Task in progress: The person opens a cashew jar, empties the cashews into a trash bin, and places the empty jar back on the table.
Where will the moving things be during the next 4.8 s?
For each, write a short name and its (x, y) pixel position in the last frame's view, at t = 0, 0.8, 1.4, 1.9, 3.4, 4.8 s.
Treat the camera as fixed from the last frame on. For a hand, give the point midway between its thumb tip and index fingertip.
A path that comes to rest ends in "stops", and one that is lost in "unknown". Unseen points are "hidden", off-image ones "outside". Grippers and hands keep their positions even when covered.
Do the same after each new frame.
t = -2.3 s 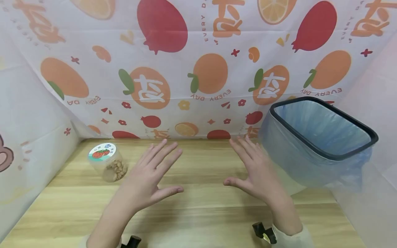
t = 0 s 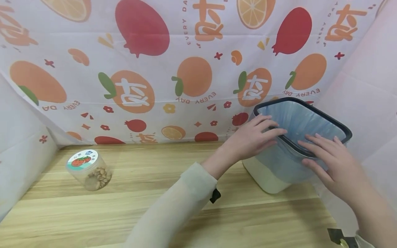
trash bin with blue liner: (292, 145) (280, 144) (265, 143) (253, 144) (220, 143) (200, 147)
left hand: (272, 139) (258, 139) (243, 139) (232, 139) (190, 138) (148, 128)
right hand: (290, 154) (279, 157) (264, 158) (253, 158) (210, 156) (214, 145)

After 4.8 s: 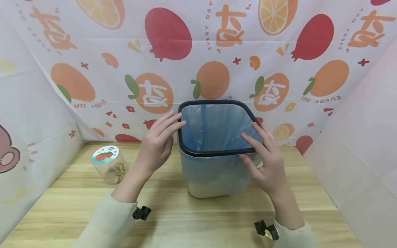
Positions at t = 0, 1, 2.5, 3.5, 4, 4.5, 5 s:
trash bin with blue liner: (217, 148) (206, 143) stops
round jar lid with printed label: (105, 154) (105, 154) (105, 154) (105, 154) (105, 157) (106, 158) (116, 157)
left hand: (168, 127) (176, 146) (117, 141) (104, 151) (108, 153) (108, 155) (120, 153)
right hand: (232, 146) (214, 142) (171, 180) (109, 167) (103, 166) (101, 166) (113, 165)

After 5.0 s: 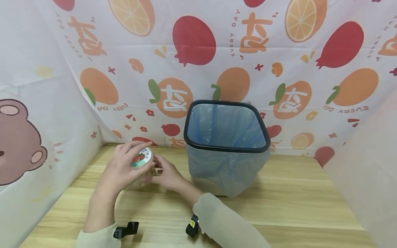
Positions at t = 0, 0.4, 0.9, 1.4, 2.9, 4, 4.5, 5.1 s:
clear plastic cashew jar: (146, 175) (166, 179) (189, 194) (218, 207) (241, 207) (232, 207) (229, 205) (234, 201)
round jar lid with printed label: (141, 158) (159, 164) (179, 180) (205, 192) (222, 201) (224, 198) (219, 197) (222, 195)
left hand: (141, 155) (159, 162) (176, 177) (198, 188) (213, 201) (209, 197) (206, 187) (207, 189)
right hand: (133, 166) (150, 171) (166, 184) (188, 197) (210, 202) (201, 203) (200, 200) (204, 198)

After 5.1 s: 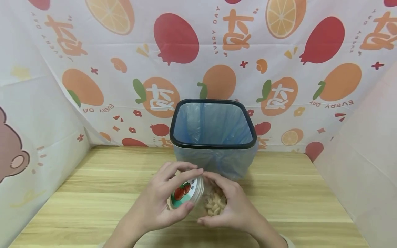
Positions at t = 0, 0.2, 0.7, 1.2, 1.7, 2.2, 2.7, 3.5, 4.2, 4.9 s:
left hand: (188, 188) (188, 186) (188, 186) (191, 195) (190, 188) (189, 197) (189, 192) (190, 201) (190, 192) (190, 196)

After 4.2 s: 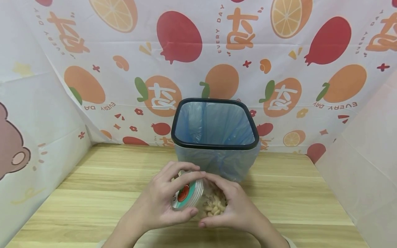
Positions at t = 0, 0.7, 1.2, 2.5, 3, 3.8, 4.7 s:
clear plastic cashew jar: (209, 199) (209, 202) (209, 209) (210, 214) (210, 203) stops
round jar lid with printed label: (187, 191) (186, 194) (187, 200) (188, 202) (188, 194) stops
left hand: (192, 193) (192, 197) (193, 202) (193, 204) (193, 196) stops

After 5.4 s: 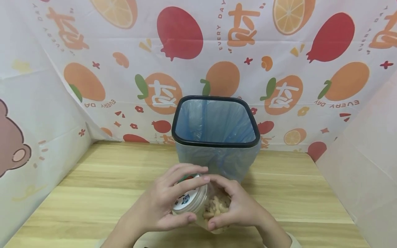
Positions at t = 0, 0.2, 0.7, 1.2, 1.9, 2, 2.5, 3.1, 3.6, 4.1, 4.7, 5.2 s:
clear plastic cashew jar: (212, 204) (210, 199) (207, 194) (206, 193) (208, 189) (209, 189) stops
round jar lid with printed label: (189, 195) (187, 188) (176, 182) (166, 170) (162, 157) (162, 157) (156, 158) (153, 160) (152, 161) (151, 164) (150, 167) (148, 169)
left hand: (194, 199) (192, 191) (180, 181) (161, 166) (147, 171) (146, 173) (151, 161) (150, 158) (150, 160) (149, 162) (147, 167) (146, 170)
right hand: (193, 201) (191, 199) (192, 195) (195, 193) (198, 191) (198, 192) (199, 191) stops

